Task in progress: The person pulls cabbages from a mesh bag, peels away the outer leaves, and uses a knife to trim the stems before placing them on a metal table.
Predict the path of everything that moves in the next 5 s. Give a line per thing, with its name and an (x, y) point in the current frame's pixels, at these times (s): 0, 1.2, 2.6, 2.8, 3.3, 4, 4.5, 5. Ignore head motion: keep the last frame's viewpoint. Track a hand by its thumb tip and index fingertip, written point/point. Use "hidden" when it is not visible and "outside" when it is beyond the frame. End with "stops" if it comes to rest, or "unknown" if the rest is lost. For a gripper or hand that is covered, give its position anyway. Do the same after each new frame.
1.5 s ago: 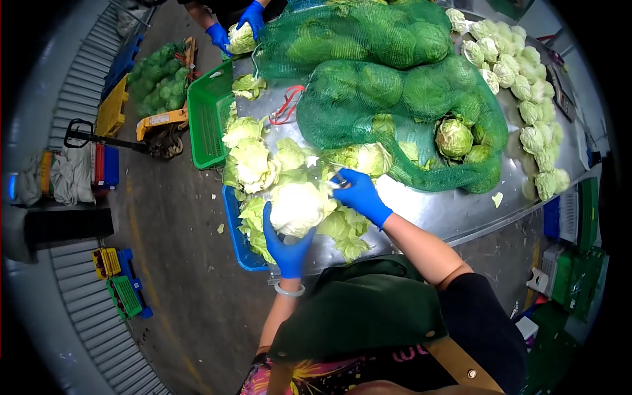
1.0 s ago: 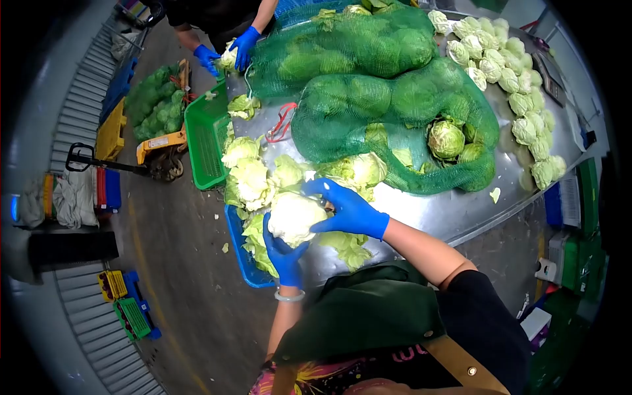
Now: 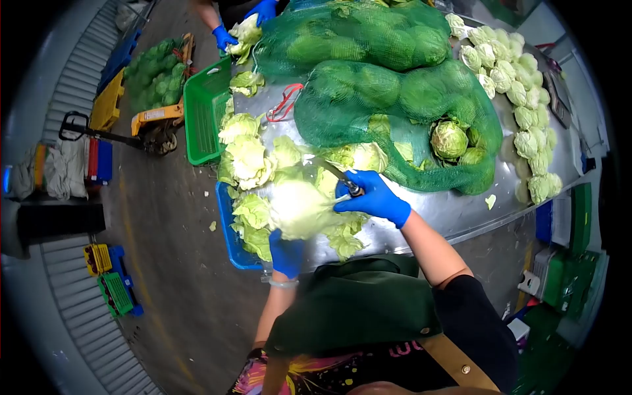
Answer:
pale green cabbage: (298, 208) (319, 209) (412, 218) (462, 228) (523, 186) (528, 168) stops
pale green cabbage: hidden hidden hidden hidden hidden (387, 83) (398, 124) (401, 149)
knife with wooden handle: (341, 177) (347, 205) (449, 205) (453, 251) (514, 197) (410, 63) (428, 128) (430, 155)
pile of loose cabbage leaves: (344, 235) (344, 235) (344, 235) (344, 235) (275, 205) (242, 218) stops
left hand: (275, 227)/(282, 208) (315, 231)/(297, 195) (397, 237)/(398, 217) (407, 235)/(416, 215) (319, 212)/(318, 194) (372, 111)/(374, 95) (385, 126)/(378, 112) (389, 147)/(380, 137)
right hand: (336, 216)/(338, 194) (338, 235)/(340, 204) (437, 219)/(429, 205) (476, 235)/(475, 222) (515, 186)/(515, 178) (404, 82)/(410, 65) (415, 133)/(420, 117) (421, 163)/(418, 148)

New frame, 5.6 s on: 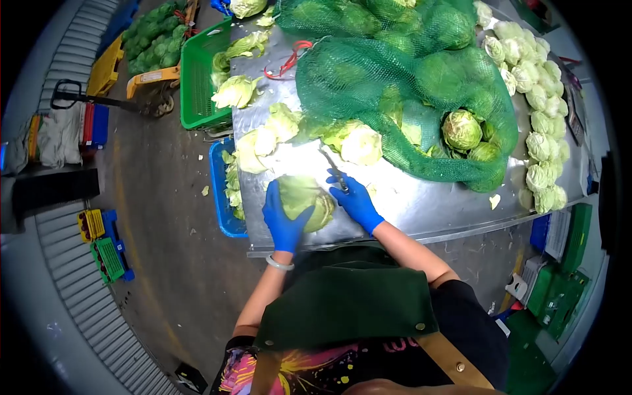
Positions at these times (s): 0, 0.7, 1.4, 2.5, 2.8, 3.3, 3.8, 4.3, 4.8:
pale green cabbage: (304, 202) (309, 207) (306, 199) (297, 219) (316, 204) (312, 204) (313, 199) (304, 207) (303, 199)
knife with wooden handle: (334, 170) (339, 206) (336, 201) hidden hidden hidden (329, 163) (325, 165) (316, 185)
cupped clump of cabbage leaves: (359, 143) (359, 143) (359, 143) (370, 135) (378, 127) stops
left hand: (313, 208)/(277, 183) (323, 224)/(285, 190) (317, 216)/(287, 181) (286, 226)/(275, 200) (320, 206)/(294, 177) (308, 205)/(288, 184) (308, 205)/(289, 187) (302, 207)/(278, 183) (305, 188)/(277, 182)
right hand: (328, 194)/(328, 175) (348, 220)/(345, 208) (336, 215)/(334, 207) (352, 168)/(353, 159) (332, 192)/(322, 178) (319, 165)/(320, 154) (333, 171)/(332, 161) (330, 174)/(331, 171) (326, 197)/(320, 175)

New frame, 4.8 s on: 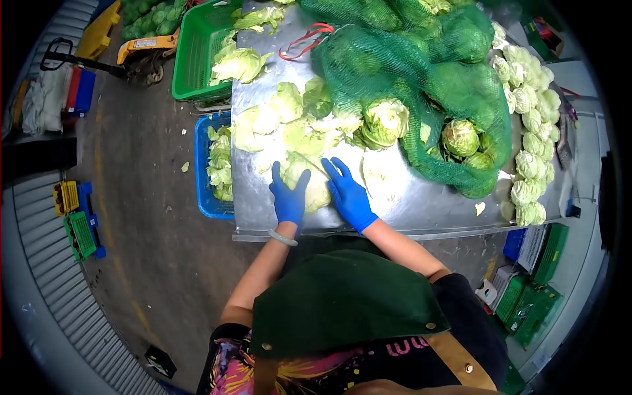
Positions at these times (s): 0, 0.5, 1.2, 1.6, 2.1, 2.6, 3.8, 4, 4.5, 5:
pale green cabbage: (305, 185) (311, 180) (311, 179) (288, 188) (304, 187) (307, 187) (308, 175) (306, 189) (304, 196) (294, 186)
knife with wooden handle: (321, 171) (327, 147) (326, 138) (336, 140) (312, 169) (325, 148) (324, 147) (324, 147) (335, 178) (314, 162)
left hand: (308, 173)/(276, 164) (309, 170)/(278, 160) (304, 175)/(275, 167) (268, 196)/(268, 187) (289, 172)/(283, 161) (287, 184)/(283, 169) (324, 191)/(290, 162) (314, 212)/(288, 179) (303, 214)/(289, 190) (281, 182)/(265, 160)
right hand: (329, 185)/(327, 162) (332, 158)/(331, 148) (325, 149)/(328, 136) (334, 156)/(342, 138) (326, 185)/(323, 166) (322, 156)/(328, 147) (329, 161)/(327, 147) (323, 165)/(327, 146) (328, 202)/(336, 178) (301, 191)/(318, 171)

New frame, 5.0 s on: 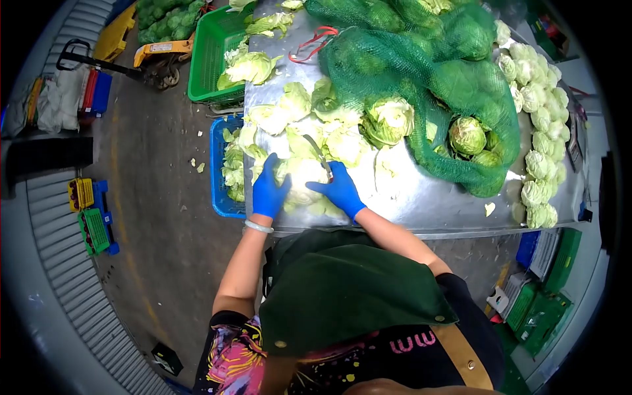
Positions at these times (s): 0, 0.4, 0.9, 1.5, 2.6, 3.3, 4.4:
pale green cabbage: (301, 181) (301, 176) (310, 175) (299, 197) (286, 199) (282, 170) (399, 173)
knife with wooden handle: (321, 158) (316, 161) (323, 145) (330, 146) (344, 157) (318, 166) (400, 209)
left hand: (288, 176)/(273, 154) (318, 192)/(277, 171) (319, 199)/(285, 166) (304, 201)/(273, 180) (269, 207)/(274, 195) (294, 187)/(295, 163) (375, 218)/(375, 168)
right hand: (308, 186)/(325, 167) (324, 172)/(320, 160) (320, 161)/(325, 143) (327, 166)/(338, 147) (341, 164)/(349, 154) (314, 203)/(315, 158) (409, 183)/(396, 176)

